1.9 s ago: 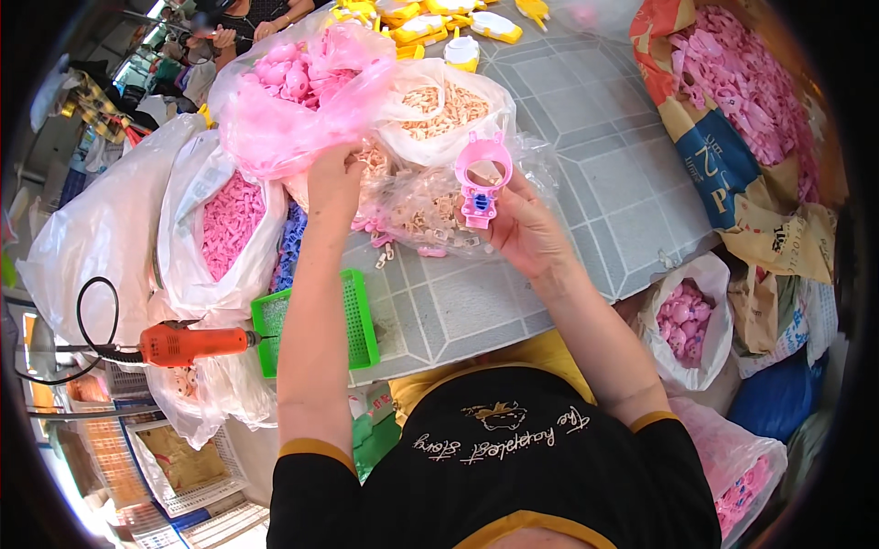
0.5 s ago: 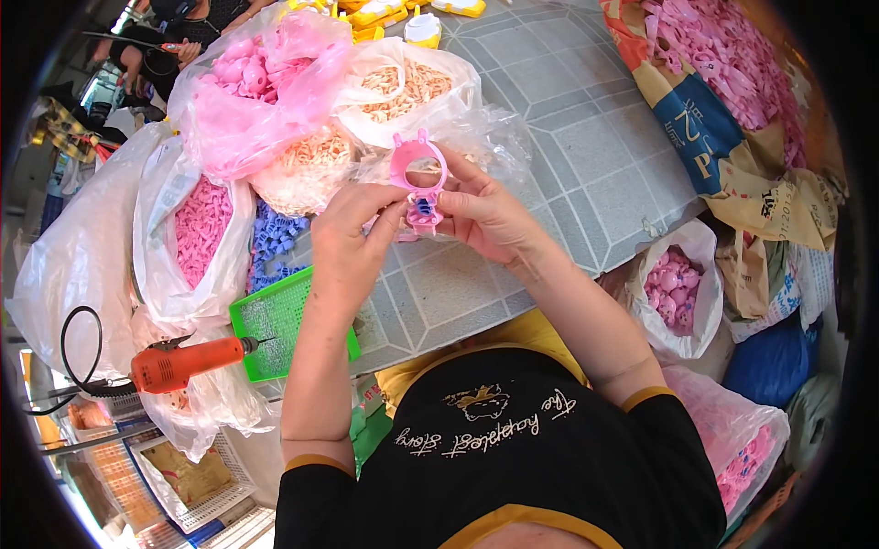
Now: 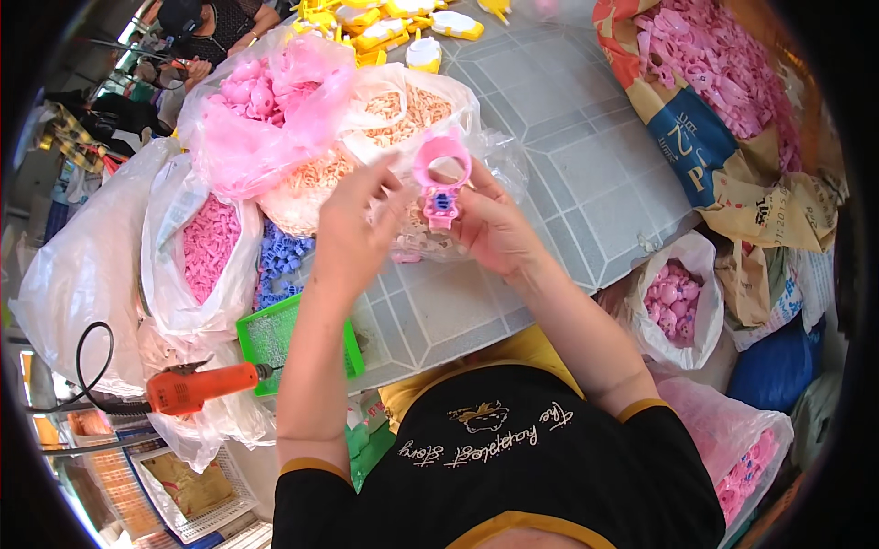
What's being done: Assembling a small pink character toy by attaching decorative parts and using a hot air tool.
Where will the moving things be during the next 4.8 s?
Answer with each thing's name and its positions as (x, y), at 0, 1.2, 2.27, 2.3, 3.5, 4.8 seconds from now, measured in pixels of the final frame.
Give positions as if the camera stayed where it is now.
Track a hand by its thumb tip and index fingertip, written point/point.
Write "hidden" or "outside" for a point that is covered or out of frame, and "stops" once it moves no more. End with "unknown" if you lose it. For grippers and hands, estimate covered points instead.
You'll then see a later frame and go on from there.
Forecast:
pink bear-shaped toy shell: (442, 180) (425, 207) (431, 234) (432, 235) (424, 224) (460, 174)
small beige ring connector: (430, 196) hidden hidden hidden (417, 241) (444, 184)
small beige ring connector: hidden (423, 212) hidden hidden (440, 229) (472, 190)
left hand: (397, 187)/(396, 168) (405, 217)/(408, 204) (419, 241)/(426, 228) (419, 241)/(427, 229) (345, 221)/(348, 203) (410, 248)/(415, 232)
right hand: (455, 193)/(442, 154) (444, 201)/(411, 178) (440, 207)/(410, 212) (440, 208)/(411, 214) (444, 213)/(409, 196) (483, 182)/(458, 147)

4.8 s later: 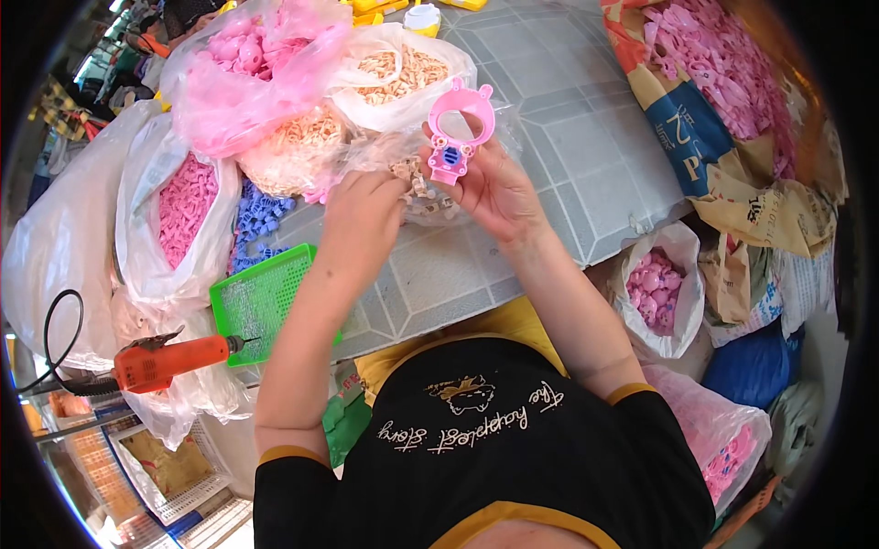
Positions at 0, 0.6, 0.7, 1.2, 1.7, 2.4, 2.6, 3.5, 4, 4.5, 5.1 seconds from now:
pink bear-shaped toy shell: (456, 135) (429, 174) (429, 184) (452, 237) (448, 243) (479, 235) (475, 235) (451, 244) (422, 320) (426, 324) (425, 308)
small pink toy arm: hidden hidden hidden hidden (354, 239) (319, 197) (335, 167) (365, 220) (411, 267) (427, 265) (430, 258)
small beige ring connector: (438, 143) hidden hidden hidden hidden hidden hidden (450, 261) hidden hidden hidden
small beige ring connector: (467, 151) hidden hidden hidden hidden hidden hidden (473, 250) hidden hidden hidden
left hand: (397, 208)/(403, 192) (293, 251)/(291, 237) (297, 243)/(296, 231) (331, 211)/(333, 202) (345, 241)/(349, 230) (320, 202)/(316, 193) (335, 173)/(331, 163) (375, 224)/(371, 219) (408, 277)/(408, 260) (415, 276)/(419, 263) (416, 270)/(417, 258)
right hand: (480, 142)/(455, 108) (434, 181)/(419, 149) (427, 197)/(420, 163) (451, 251)/(447, 215) (447, 263)/(445, 233) (478, 249)/(478, 226) (473, 251)/(474, 227) (454, 270)/(453, 230) (446, 311)/(445, 301) (448, 307)/(446, 301) (449, 298)/(434, 281)

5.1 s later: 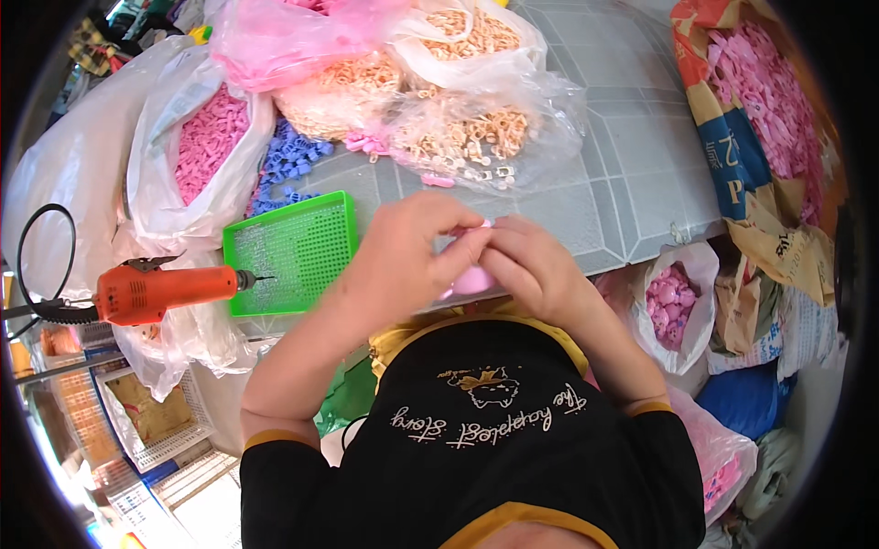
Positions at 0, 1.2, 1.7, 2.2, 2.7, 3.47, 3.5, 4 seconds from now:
pink bear-shaped toy shell: (468, 279) (512, 206) (489, 221) (475, 261) (474, 268) (481, 211) (480, 211) (429, 212)
orange electric screwdriver: (165, 291) (165, 291) (165, 291) (165, 291) (165, 291) (165, 291) (165, 291) (163, 345)
small pink toy arm: (485, 225) hidden hidden hidden hidden (495, 198) (494, 198) hidden
small pink toy arm: hidden hidden (391, 180) (462, 229) (481, 226) (439, 181) (439, 180) hidden
small beige ring connector: hidden hidden (492, 237) hidden hidden (464, 223) (464, 224) hidden
left hand: (468, 236)/(470, 223) (375, 164)/(370, 155) (383, 187)/(385, 173) (460, 228)/(467, 211) (465, 254)/(482, 238) (409, 331)/(408, 311) (403, 346)/(405, 330) (219, 360)/(188, 267)
right hand: (493, 272)/(484, 251) (533, 221)/(524, 190) (514, 228)/(499, 198) (502, 276)/(484, 255) (492, 295)/(478, 263) (488, 223)/(467, 183) (485, 225)/(462, 186) (420, 189)/(404, 187)

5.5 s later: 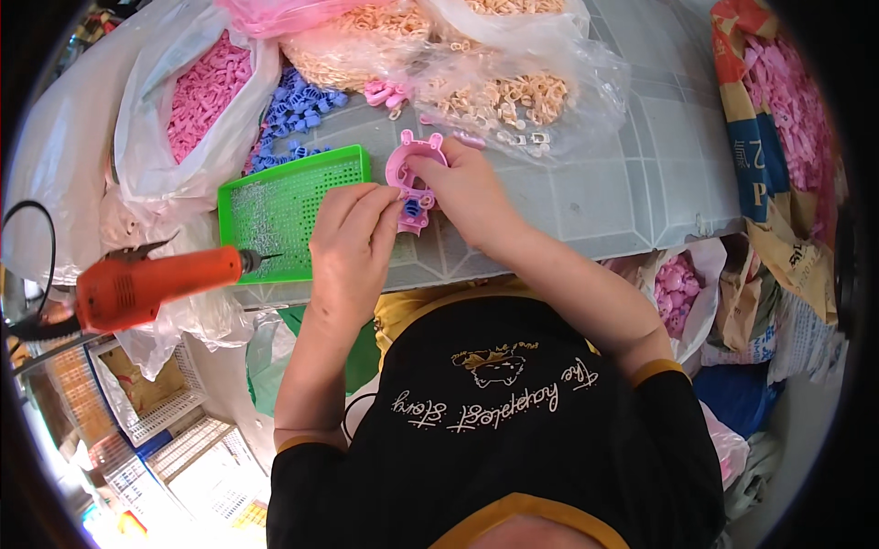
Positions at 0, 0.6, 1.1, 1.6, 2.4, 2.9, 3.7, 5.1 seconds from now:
pink bear-shaped toy shell: (415, 184) (416, 180) (421, 183) (418, 181) (478, 184) (493, 177) (528, 254) (532, 195)
small pink toy arm: hidden hidden hidden hidden hidden hidden (559, 263) (561, 183)
small pink toy arm: hidden hidden hidden hidden hidden (444, 164) (454, 150) (527, 166)
small beige ring connector: hidden hidden (405, 200) (427, 202) (468, 206) hidden hidden hidden
small beige ring connector: (427, 202) (431, 202) (434, 202) (430, 200) (499, 198) hidden hidden hidden
left hand: (393, 209)/(390, 191) (401, 215)/(407, 196) (406, 209)/(401, 182) (407, 213)/(415, 194) (455, 172)/(451, 153) (472, 172)/(464, 145) (440, 165)/(447, 150) (485, 218)/(479, 142)
right hand: (410, 158)/(405, 157) (413, 157)/(405, 154) (415, 159)/(406, 156) (412, 164)/(404, 159) (473, 167)/(468, 148) (495, 197)/(492, 158) (544, 248)/(555, 225) (529, 219)/(552, 159)

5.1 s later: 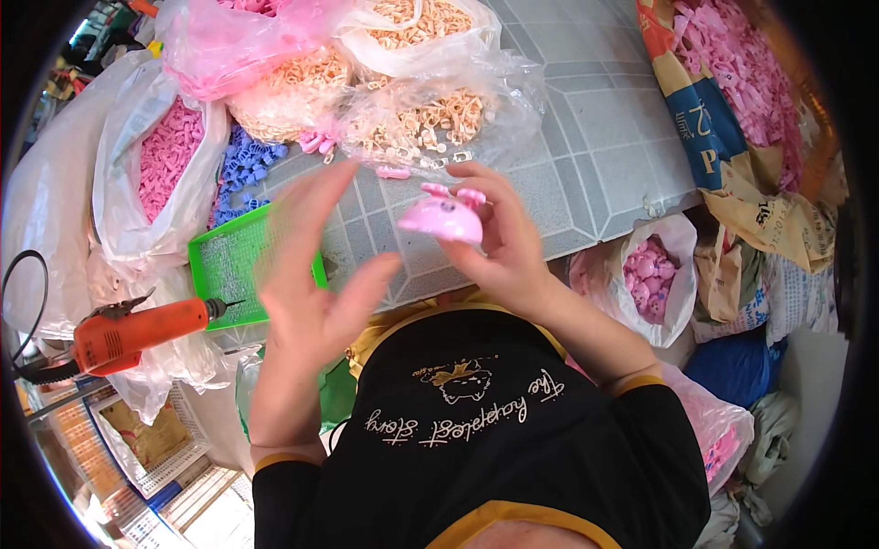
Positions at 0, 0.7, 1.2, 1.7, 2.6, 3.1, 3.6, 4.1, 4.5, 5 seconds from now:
pink bear-shaped toy shell: (444, 215) (415, 204) (351, 219) (353, 222) (349, 229) (355, 228) (352, 229) stops
orange electric screwdriver: (140, 331) (140, 331) (121, 341) (153, 328) (143, 348) (165, 349) (166, 367) (173, 348) (197, 335) (156, 274)
small beige ring connector: hidden (399, 218) (342, 235) (345, 238) (340, 246) (347, 244) (343, 246) stops
left hand: (385, 248)/(363, 183) (206, 342)/(179, 317) (193, 316)/(163, 262) (213, 289)/(196, 269) (217, 307)/(186, 269) (223, 309)/(203, 293) (226, 318)/(199, 309) (262, 301)/(249, 292) (289, 280)/(267, 266) (228, 227)/(206, 208)
right hand: (446, 238)/(455, 178) (409, 182)/(394, 183) (338, 204)/(334, 206) stops

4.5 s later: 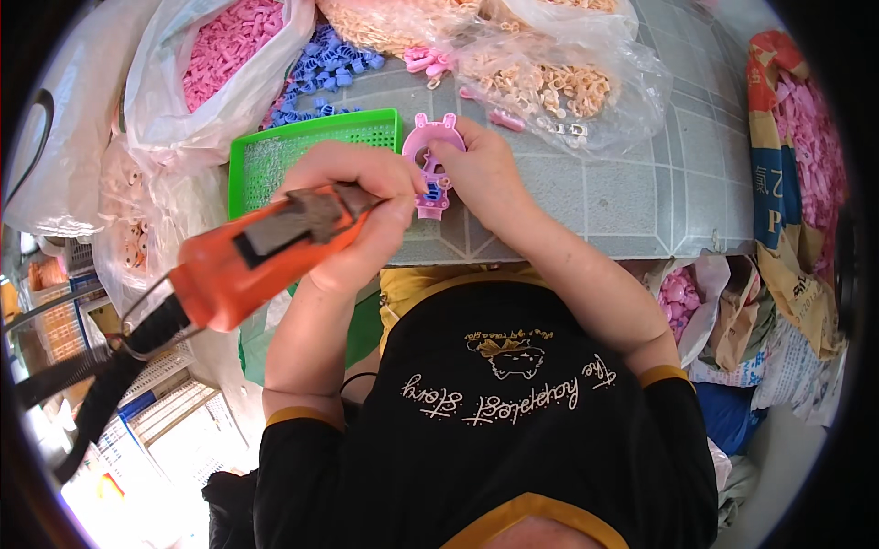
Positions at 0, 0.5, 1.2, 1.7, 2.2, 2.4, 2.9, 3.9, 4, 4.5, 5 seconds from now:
pink bear-shaped toy shell: (433, 166) (433, 167) (435, 167) (431, 165) (434, 157) (452, 132) (435, 161) (694, 168) (685, 173) (667, 169) (626, 117)
orange electric screwdriver: (279, 250) (222, 147) (243, 129) (212, 214) (293, 205) (350, 218) (221, 244) (157, 260) stops
small beige ring connector: (420, 183) (420, 182) (420, 182) (416, 179) (417, 178) (418, 177) (419, 176) (676, 163) (665, 168) (647, 164) hidden
small beige ring connector: (445, 183) (447, 185) (448, 184) (443, 181) (444, 181) (445, 180) (446, 180) (696, 191) (686, 196) (664, 193) hidden
small beige plastic clip: hidden hidden hidden hidden hidden hidden hidden (587, 135) (587, 135) (592, 120) (541, 297)
left hand: (399, 202)/(379, 177) (320, 119)/(298, 88) (324, 108)/(309, 80) (353, 170)/(335, 129) (437, 189)/(422, 151) (466, 201)/(452, 177) (369, 198)/(349, 112) (556, 141)/(562, 128) (567, 131)/(572, 121) (580, 126)/(590, 115) (514, 289)/(522, 270)
right hand: (435, 140)/(425, 139) (437, 142)/(428, 138) (442, 139)/(429, 138) (437, 139)/(422, 137) (436, 143)/(422, 137) (436, 138)/(423, 137) (437, 136)/(427, 130) (739, 204)/(678, 117) (732, 208)/(673, 123) (712, 196)/(656, 134) (676, 129)/(599, 80)

